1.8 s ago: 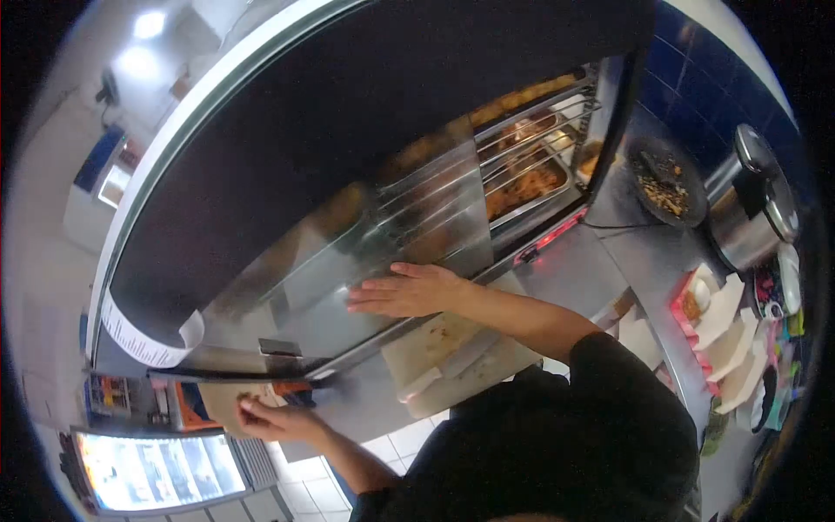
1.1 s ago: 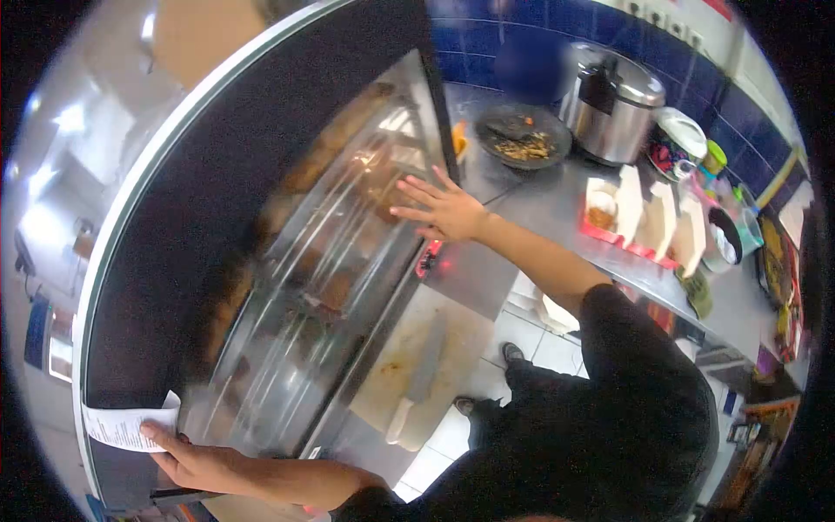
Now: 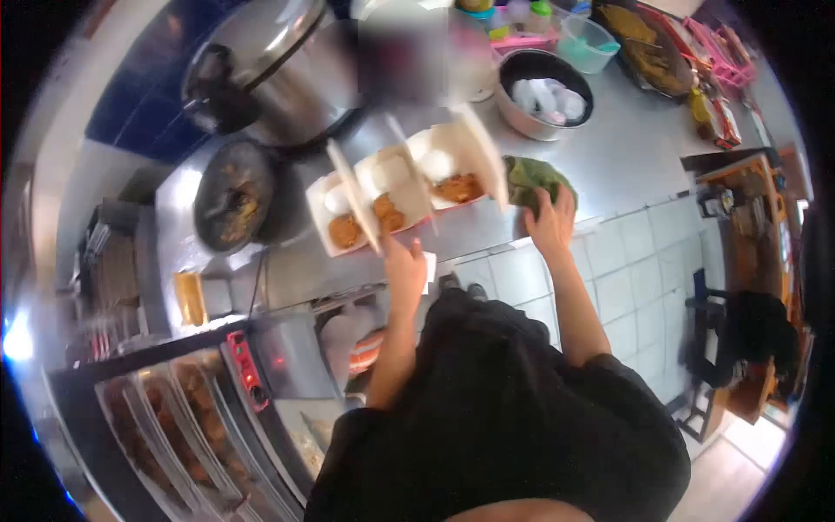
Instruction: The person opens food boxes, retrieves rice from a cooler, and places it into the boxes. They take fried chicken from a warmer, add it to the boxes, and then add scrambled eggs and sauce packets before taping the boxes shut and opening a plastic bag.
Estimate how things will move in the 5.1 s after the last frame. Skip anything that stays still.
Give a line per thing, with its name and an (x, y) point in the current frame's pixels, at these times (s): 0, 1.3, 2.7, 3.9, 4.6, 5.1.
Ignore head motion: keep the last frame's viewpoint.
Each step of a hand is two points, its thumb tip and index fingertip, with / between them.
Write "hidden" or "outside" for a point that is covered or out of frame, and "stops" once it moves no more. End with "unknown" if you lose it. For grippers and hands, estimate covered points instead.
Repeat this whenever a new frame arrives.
white printed order slip: (428, 268) (680, 173) (611, 205) (520, 200) (688, 191) (705, 137)
green cloth: (535, 183) (676, 206) (653, 196) (561, 189) (703, 188) (641, 49)
red and white meal box: (454, 170) (653, 147) (658, 132) stops
red and white meal box: (339, 215) (339, 215) (339, 215) (445, 199) (554, 146) (554, 146)
left hand: (411, 239)/(396, 231) (666, 160)/(651, 148) (604, 174)/(587, 168) (502, 165)/(494, 172) (687, 177)/(676, 163) (706, 139)/(696, 126)
right hand: (533, 208)/(539, 189) (673, 204)/(670, 200) (656, 193)/(653, 188) (581, 180)/(567, 167) (725, 183)/(713, 173) (673, 44)/(664, 45)

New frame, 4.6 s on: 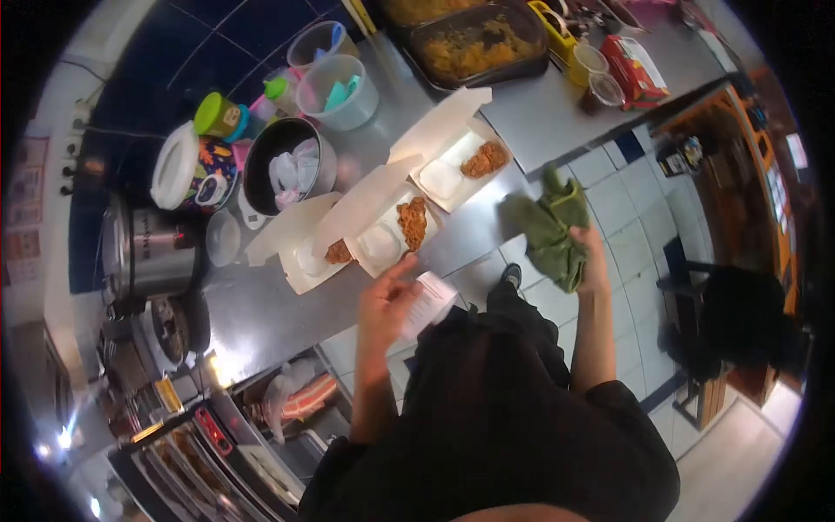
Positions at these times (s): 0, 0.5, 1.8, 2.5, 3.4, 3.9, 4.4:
white printed order slip: (428, 303) (432, 212) (613, 10) outside (677, 41) (597, 207) (544, 274)
green cloth: (551, 228) (394, 58) (394, 91) stops
brown sauce packet: hidden hidden hidden hidden hidden (565, 62) (452, 158)
left hand: (417, 286)/(409, 262) (423, 226)/(402, 206) outside/(589, 4) outside (688, 42)/(677, 37) (613, 210)/(583, 222) (554, 277)/(525, 286)
right hand: (569, 231)/(557, 206) (400, 28)/(410, 29) (624, 39)/(600, 12) unknown

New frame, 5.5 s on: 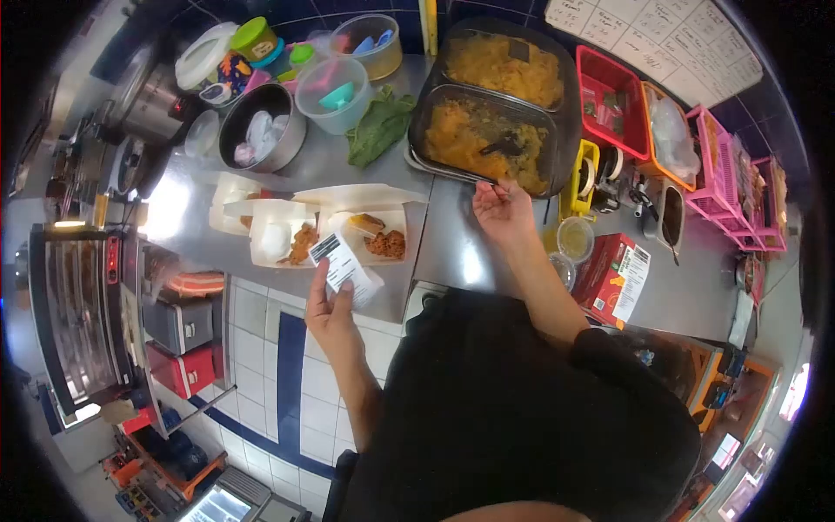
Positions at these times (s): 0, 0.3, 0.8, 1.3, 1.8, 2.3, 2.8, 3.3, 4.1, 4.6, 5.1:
white printed order slip: (344, 268) (356, 265) (386, 253) (387, 259) (357, 241) (330, 260) (286, 283) (265, 292) (242, 327) (248, 329) (349, 294)
dark transparent tray lid: (496, 107) (533, 34) (524, 12) (532, 2) stops
green sauce packet: (590, 107) hidden hidden hidden hidden hidden (625, 97) (492, 254) (427, 278) (385, 220) (385, 220)
green sauce packet: (611, 117) hidden hidden hidden hidden hidden (640, 94) (545, 259) (489, 265) (462, 202) (706, 130)
left hand: (350, 285)/(326, 260) (359, 283)/(335, 255) (410, 302)/(357, 234) (375, 297)/(364, 239) (287, 265)/(327, 219) (259, 290)/(295, 237) (230, 299)/(262, 255) (220, 292)/(249, 261) (200, 331)/(226, 296) (207, 343)/(232, 307) (278, 305)/(327, 258)
right hand: (501, 179)/(500, 181) (567, 65)/(552, 68) outside (529, 97)/(532, 95) (590, 111)/(586, 100) (592, 98)/(592, 99) (620, 78)/(620, 78) (471, 254)/(471, 235) (394, 308)/(395, 286) (389, 234)/(392, 201) (697, 150)/(713, 136)

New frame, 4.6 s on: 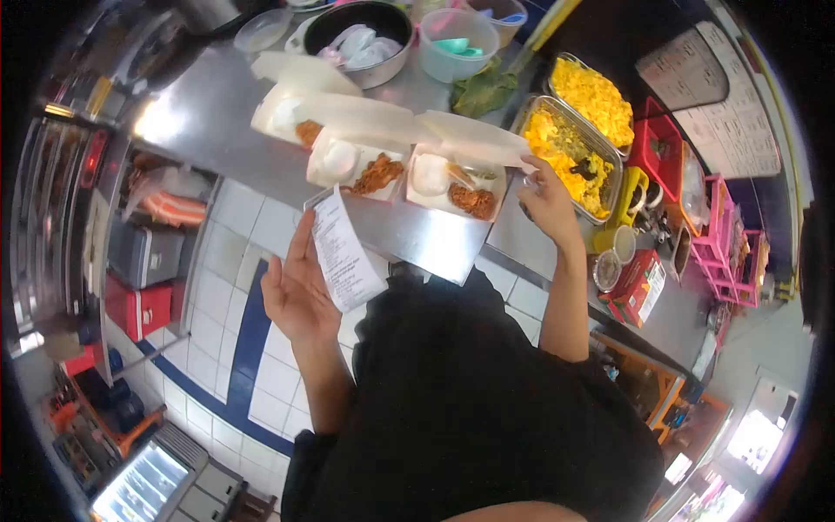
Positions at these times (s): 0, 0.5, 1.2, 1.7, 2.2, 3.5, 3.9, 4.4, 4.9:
white printed order slip: (343, 249) (530, 229) (707, 268) (729, 301) (740, 327) (716, 309) (720, 312) (705, 331) (686, 346)
green sauce packet: (531, 185) (728, 195) (659, 146) stops
left hand: (268, 259)/(318, 215) (486, 214)/(507, 185) (709, 247)/(699, 240) (738, 280)/(727, 269) (750, 316)/(741, 303) (724, 310)/(709, 298) (726, 318)/(713, 300) (715, 340)/(695, 322) (691, 354)/(684, 330)
right hand: (520, 188)/(527, 160) (741, 207)/(753, 203) (687, 301)/(683, 273) (703, 334)/(702, 315) (720, 352)/(717, 341) (728, 261)/(731, 259) (729, 260)/(730, 257) (735, 264)/(736, 260) (753, 310)/(754, 306)

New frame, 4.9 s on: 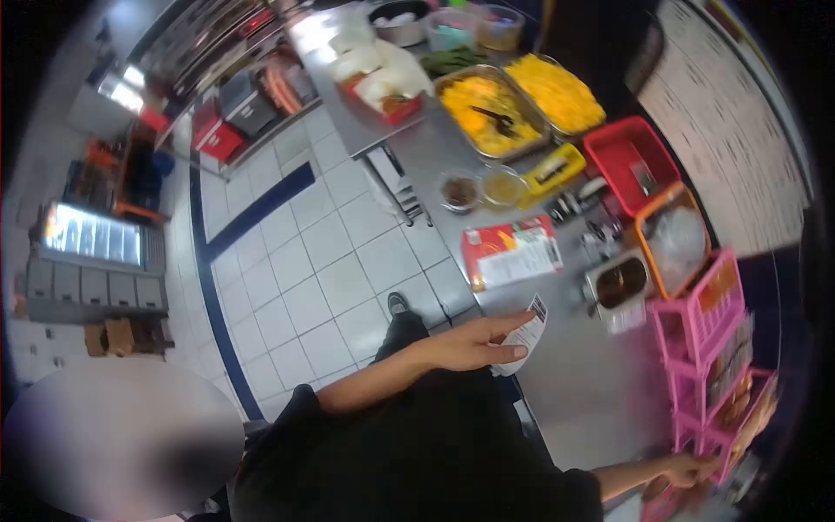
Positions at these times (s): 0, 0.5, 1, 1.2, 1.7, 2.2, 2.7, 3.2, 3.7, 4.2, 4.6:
white printed order slip: (522, 337) (282, 197) (263, 148) (261, 126) (290, 72) (282, 52) (306, 61) (331, 95) (349, 112) (347, 105) (355, 95)
orange sauce packet: hidden (423, 165) (361, 58) (354, 60) (354, 60) (360, 64) (372, 69) stops
orange sauce packet: hidden (427, 156) (373, 54) (379, 52) (366, 17) (360, 34) stops
black serving spoon: (496, 120) (496, 120) (496, 120) (496, 120) (496, 120) (496, 120) (496, 120) (496, 120) (512, 107) (475, 82) (483, 94)
left hand: (522, 353)/(534, 313) (270, 207)/(282, 189) (249, 151)/(259, 148) (246, 125)/(259, 129) (281, 71)/(292, 72) (273, 49)/(284, 50) (299, 53)/(310, 59) (334, 89)/(339, 92) (349, 106)/(357, 108) (345, 100)/(355, 99) (351, 91)/(361, 90)
right hand: (715, 456)/(720, 455) (408, 143)/(416, 141) (352, 38)/(358, 37) (357, 33)/(364, 33) outside (356, 52)/(358, 53) (343, 50)/(351, 50) (435, 100)/(442, 108) (498, 102)/(512, 114) (479, 86)/(479, 84) (492, 99)/(486, 97)

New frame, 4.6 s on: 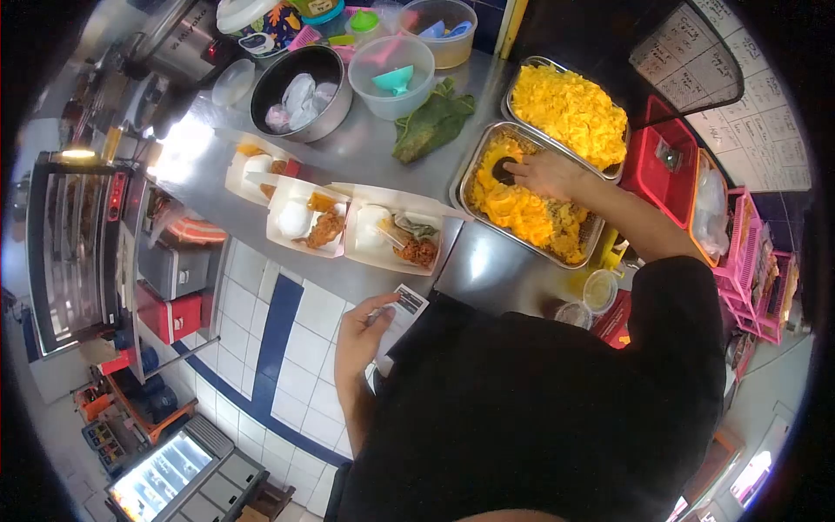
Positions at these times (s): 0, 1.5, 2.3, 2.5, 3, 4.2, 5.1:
white printed order slip: (402, 316) hidden (293, 334) (314, 339) hidden (311, 347) (304, 340)
black serving spoon: (508, 170) (408, 272) (517, 226) (550, 173) (517, 174) (554, 185) (523, 176)
scoop of scrambled egg: hidden (408, 263) (369, 239) stops
left hand: (389, 313)/(397, 300) (337, 261)/(361, 247) (320, 292)/(328, 281) (349, 298)/(355, 288) (362, 301)/(366, 290) (334, 295)/(338, 284) (331, 293)/(338, 280)
right hand: (535, 184)/(523, 180) (398, 290)/(402, 294) (509, 250)/(511, 251) (555, 192)/(561, 190) (530, 189)/(534, 184) (557, 196)/(562, 200) (527, 194)/(536, 191)

